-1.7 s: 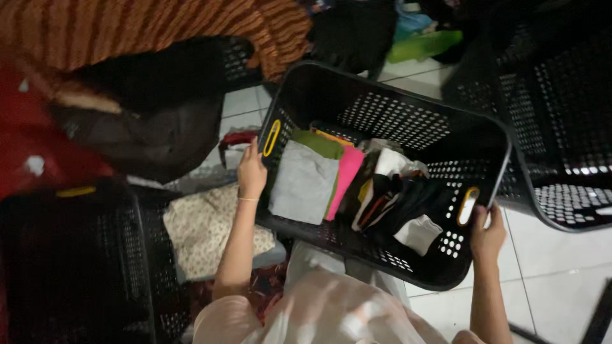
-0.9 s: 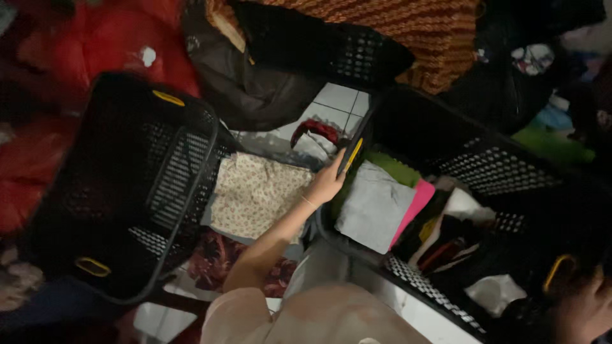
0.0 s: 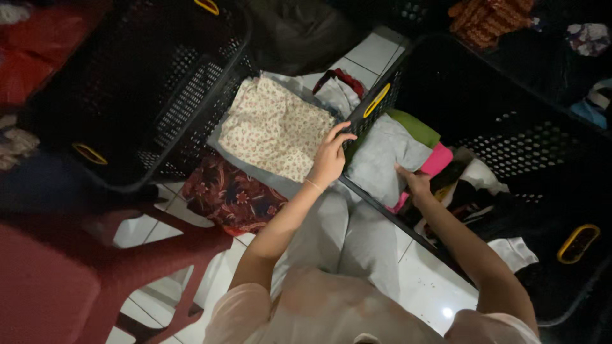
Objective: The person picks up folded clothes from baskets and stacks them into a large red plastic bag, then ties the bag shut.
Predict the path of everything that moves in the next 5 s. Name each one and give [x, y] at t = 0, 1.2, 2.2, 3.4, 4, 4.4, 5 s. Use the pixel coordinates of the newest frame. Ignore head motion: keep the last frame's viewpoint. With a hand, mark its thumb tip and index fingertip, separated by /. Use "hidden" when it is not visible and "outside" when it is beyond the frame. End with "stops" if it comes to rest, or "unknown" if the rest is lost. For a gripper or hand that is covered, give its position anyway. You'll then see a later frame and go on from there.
black laundry basket with yellow handles: [488, 182] [402, 177] stops
folded grey and green clothes: [390, 158] [272, 213] [189, 201] [179, 198] stops
large red plastic bag: [232, 230] [232, 230] [232, 230] [214, 230] [228, 228] [201, 231] [192, 223]
folded maroon batik cloth: [229, 196] [229, 196] [229, 196] [276, 216] [276, 211] [268, 216] [265, 222]
left hand: [338, 147]/[352, 138] [250, 216]/[269, 193] [223, 205]/[221, 199] [199, 223]/[203, 227] [233, 224]/[232, 227] [191, 224]/[194, 224] [175, 217]/[182, 210]
right hand: [396, 166]/[402, 164] [357, 183]/[347, 180] [241, 206]/[237, 191] [257, 213]/[265, 202] [279, 225]/[269, 204] [260, 234]/[259, 212] [296, 218]/[295, 209]

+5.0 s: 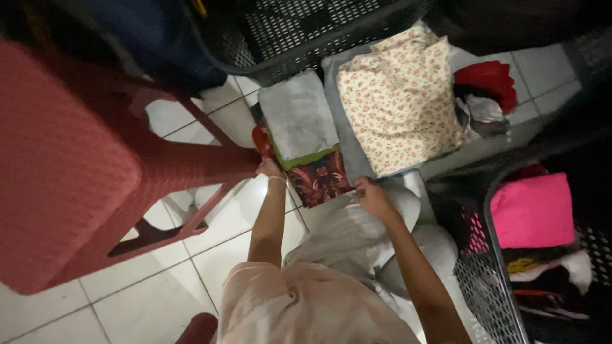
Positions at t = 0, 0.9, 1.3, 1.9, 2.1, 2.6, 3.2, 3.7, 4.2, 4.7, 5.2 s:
large red plastic bag: [263, 143] [274, 159] [280, 171] [276, 181] [283, 186] [269, 182] [268, 183] [265, 162] [259, 158] [252, 154] [252, 154]
folded maroon batik cloth: [318, 180] [320, 178] [321, 179] [310, 177] [312, 177] [306, 178] [307, 183] [308, 181] [304, 179] stops
left hand: [255, 129]/[263, 124] [289, 166]/[284, 166] [296, 180]/[289, 175] [295, 193]/[285, 186] [296, 197]/[292, 187] [277, 179]/[269, 182] [266, 171]/[267, 165] [263, 139]/[260, 135] [283, 128]/[277, 111] [292, 136]/[288, 118] [292, 137]/[287, 119]
right hand: [354, 195]/[357, 185] [317, 188]/[311, 178] [319, 190]/[313, 176] [300, 176]/[299, 169] [299, 171]/[301, 173] [313, 198]/[310, 185] [322, 198]/[319, 196] [310, 196]/[302, 185] [357, 124]/[374, 96] [347, 121]/[362, 101] [347, 118]/[362, 95]

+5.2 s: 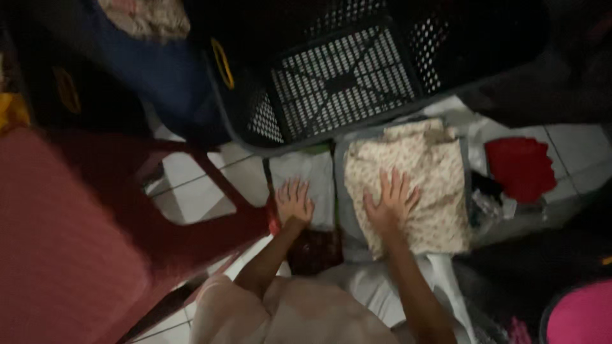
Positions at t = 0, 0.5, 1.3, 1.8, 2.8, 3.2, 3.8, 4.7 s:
red plastic stool: [100, 244] [100, 244] [100, 244] [100, 244] [100, 244] [65, 255] [31, 270] [45, 305]
large red plastic bag: [274, 220] [274, 220] [274, 220] [274, 220] [274, 220] [274, 220] [274, 220] [260, 207]
folded clothes stack with cream floral top: [406, 191] [406, 191] [400, 181] [385, 225] [393, 226] [395, 222] [396, 225] [387, 237]
left hand: [309, 199]/[305, 182] [312, 192]/[308, 175] [309, 189]/[306, 173] [297, 202]/[299, 186] [267, 203]/[266, 188] [251, 209]/[236, 194] [194, 252]/[202, 251] [287, 235]/[276, 217]
right hand: [366, 193]/[384, 171] [366, 189]/[385, 165] [461, 200]/[451, 186] [426, 265]/[419, 247] [435, 281]/[448, 271] [420, 289]/[429, 281] [413, 295]/[424, 285] [424, 277]/[435, 254]

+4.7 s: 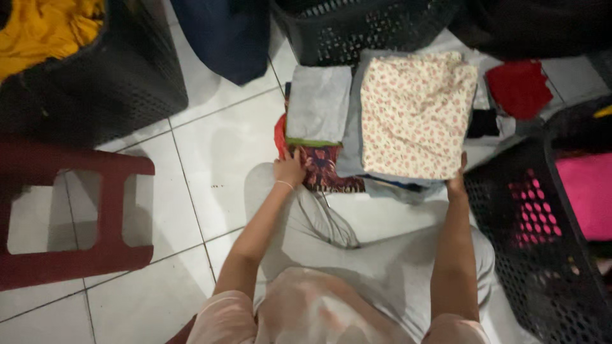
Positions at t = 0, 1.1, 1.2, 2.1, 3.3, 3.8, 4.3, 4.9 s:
folded grey and green clothes: [318, 105] [318, 105] [318, 105] [329, 119] [324, 130] [320, 135] stops
large red plastic bag: [281, 136] [281, 150] [282, 150] [286, 138] [289, 147] [288, 133] [283, 134] [292, 112]
folded clothes stack with cream floral top: [415, 118] [420, 126] [425, 131] [422, 118] stops
left hand: [308, 163]/[297, 146] [285, 132]/[291, 135] [283, 117]/[293, 123] [294, 104]/[287, 98] [293, 108]/[295, 103] [298, 98]/[299, 90] [295, 105]/[291, 108] [302, 123]/[298, 106]
right hand: [456, 141]/[461, 131] [440, 137]/[435, 132] [459, 141]/[451, 148] [322, 95]/[338, 75] [319, 114]/[326, 99] [317, 125]/[324, 106] [316, 119]/[323, 107] [325, 115]/[328, 99]

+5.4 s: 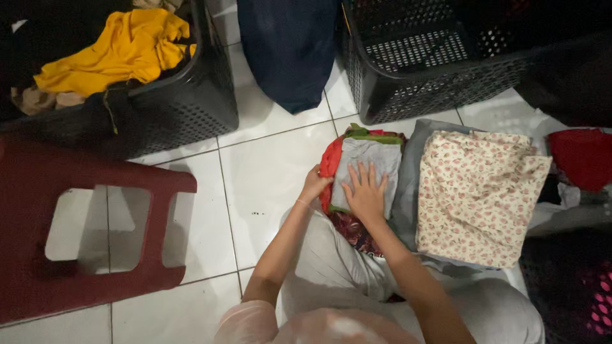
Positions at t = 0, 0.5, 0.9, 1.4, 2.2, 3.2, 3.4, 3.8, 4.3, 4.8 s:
folded grey and green clothes: [367, 172] [371, 168] [378, 164] stops
large red plastic bag: [330, 167] [334, 165] [337, 167] [337, 173] [341, 190] [367, 205] [367, 205] [342, 202] [334, 201] [350, 215]
folded clothes stack with cream floral top: [476, 198] [476, 198] [476, 198] [476, 198] [476, 198] [463, 188] [454, 190] [455, 190] [464, 188] [463, 184]
folded maroon batik cloth: [354, 232] [354, 232] [352, 220] [355, 216] [365, 220] [371, 215] [371, 215] [371, 215] [371, 215] hidden
left hand: [335, 175]/[333, 165] [342, 187]/[327, 169] [344, 207]/[327, 193] [345, 213]/[332, 198] [363, 239]/[358, 234] [456, 242]/[462, 226] [493, 295]/[503, 289] [423, 257]/[420, 261] [403, 247]/[394, 241] [420, 278]/[420, 279]
right hand: [344, 185]/[351, 165] [347, 184]/[357, 166] [350, 214]/[353, 203] [349, 217]/[354, 206] [362, 244]/[369, 225] [475, 254]/[474, 253] [496, 254]/[489, 252] [494, 263]/[472, 243] [485, 255]/[469, 237] [484, 251]/[466, 234]

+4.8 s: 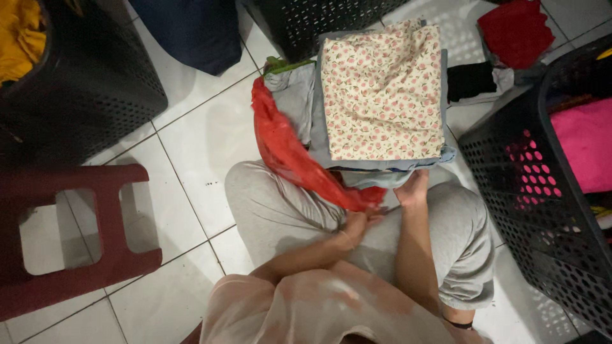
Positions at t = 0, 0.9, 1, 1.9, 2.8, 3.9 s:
large red plastic bag: [295, 161] [290, 153] [297, 154] [328, 183] [335, 182] [347, 161]
folded clothes stack with cream floral top: [382, 96] [380, 93] [380, 95] [378, 136] [376, 135] [369, 133]
left hand: [373, 201]/[377, 202] [472, 162]/[486, 145] [451, 149]/[447, 142] [391, 217]/[389, 212] [431, 154]/[443, 139] [393, 136]/[398, 114]
right hand: [422, 158]/[405, 147] [431, 163]/[427, 147] [447, 161]/[444, 147] [416, 219]/[420, 218] [451, 133]/[451, 130] [427, 120]/[430, 107]

